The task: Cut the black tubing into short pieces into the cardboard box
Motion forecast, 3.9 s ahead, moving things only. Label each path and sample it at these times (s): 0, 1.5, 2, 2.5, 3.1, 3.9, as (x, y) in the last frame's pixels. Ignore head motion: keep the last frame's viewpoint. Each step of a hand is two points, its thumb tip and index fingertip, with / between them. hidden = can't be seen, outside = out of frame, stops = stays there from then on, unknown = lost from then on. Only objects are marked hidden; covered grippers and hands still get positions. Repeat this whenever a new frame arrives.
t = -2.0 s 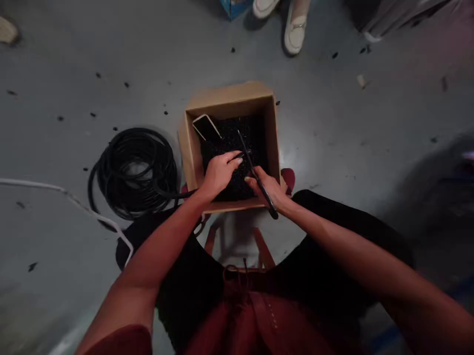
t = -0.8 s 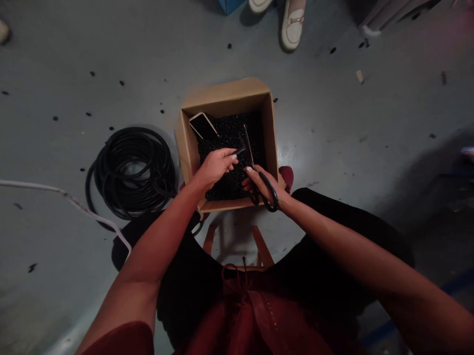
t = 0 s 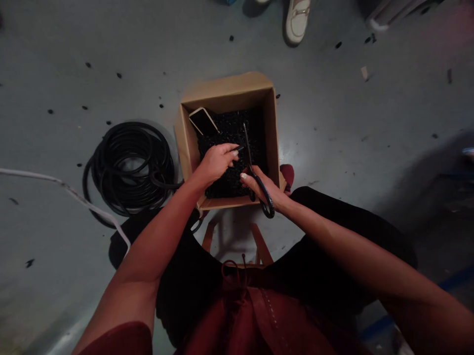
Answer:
black-handled scissors: (254, 175) (253, 177) (251, 185) (251, 186) (257, 167) (251, 174)
left hand: (235, 154)/(242, 149) (234, 162)/(239, 167) (234, 169)/(236, 176) (233, 172)/(236, 175) (230, 151)/(234, 149) (231, 150)/(234, 151)
right hand: (240, 176)/(243, 174) (242, 180)/(248, 183) (241, 187)/(247, 190) (242, 186)/(247, 190) (245, 165)/(245, 170) (238, 176)/(239, 175)

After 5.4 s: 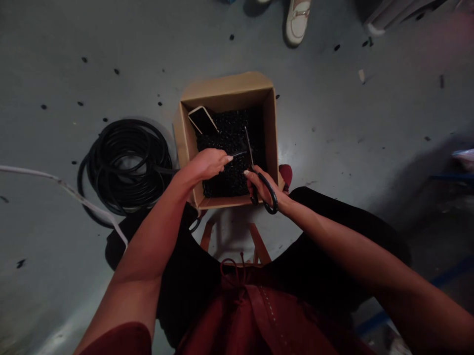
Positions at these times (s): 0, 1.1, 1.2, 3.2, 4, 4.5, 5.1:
left hand: (228, 158)/(225, 170) (231, 145)/(231, 153) (231, 146)/(232, 154) (231, 160)/(229, 167) (232, 144)/(234, 151) (234, 146)/(236, 154) (234, 147)/(236, 154)

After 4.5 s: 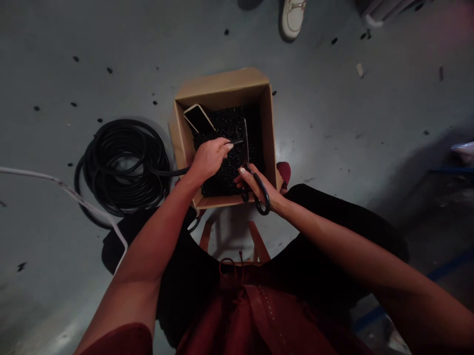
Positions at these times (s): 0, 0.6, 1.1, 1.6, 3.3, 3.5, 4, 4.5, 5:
black-handled scissors: (250, 170) (249, 169) (249, 171) (249, 169) (248, 178) (249, 179) (250, 167) (249, 170) (249, 171)
left hand: (229, 145)/(232, 152) (229, 146)/(232, 153) (229, 147)/(232, 153) (229, 147)/(232, 154) (229, 159)/(227, 168) (229, 159)/(228, 167) (224, 148)/(231, 149) (227, 148)/(234, 148) (228, 150)/(234, 152)
right hand: (237, 170)/(239, 173) (237, 171)/(239, 174) (236, 172)/(238, 175) (236, 170)/(239, 174) (236, 178)/(244, 183) (236, 177)/(244, 184) (240, 164)/(239, 172) (238, 169)/(236, 174) (236, 170)/(237, 175)

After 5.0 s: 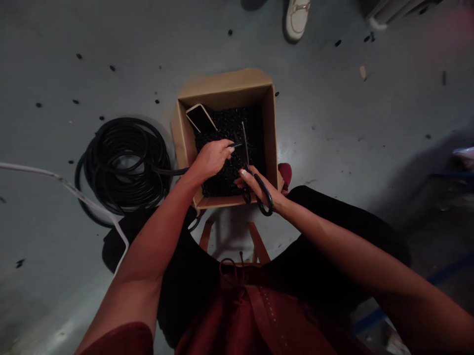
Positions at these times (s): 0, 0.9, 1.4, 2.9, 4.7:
left hand: (231, 150)/(236, 152) (231, 152)/(236, 156) (230, 151)/(230, 155) (222, 143)/(221, 152) (229, 150)/(227, 160)

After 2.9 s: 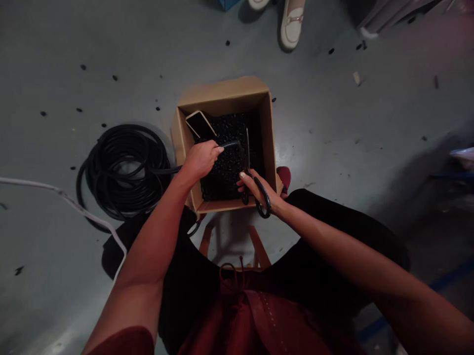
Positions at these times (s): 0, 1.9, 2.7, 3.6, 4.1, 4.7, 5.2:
left hand: (220, 149)/(219, 157) (228, 156)/(226, 165) (227, 163)/(223, 171) (227, 152)/(226, 163) (228, 154)/(226, 164) (230, 156)/(226, 167) (228, 158)/(226, 167)

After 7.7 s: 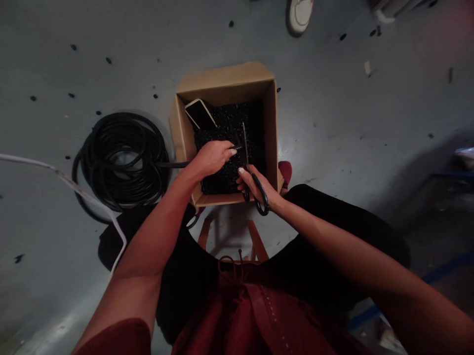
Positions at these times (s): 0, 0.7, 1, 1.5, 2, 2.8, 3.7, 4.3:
left hand: (232, 152)/(232, 160) (231, 153)/(231, 160) (230, 153)/(234, 156) (223, 141)/(228, 141) (224, 141)/(229, 141) (227, 145)/(233, 146) stops

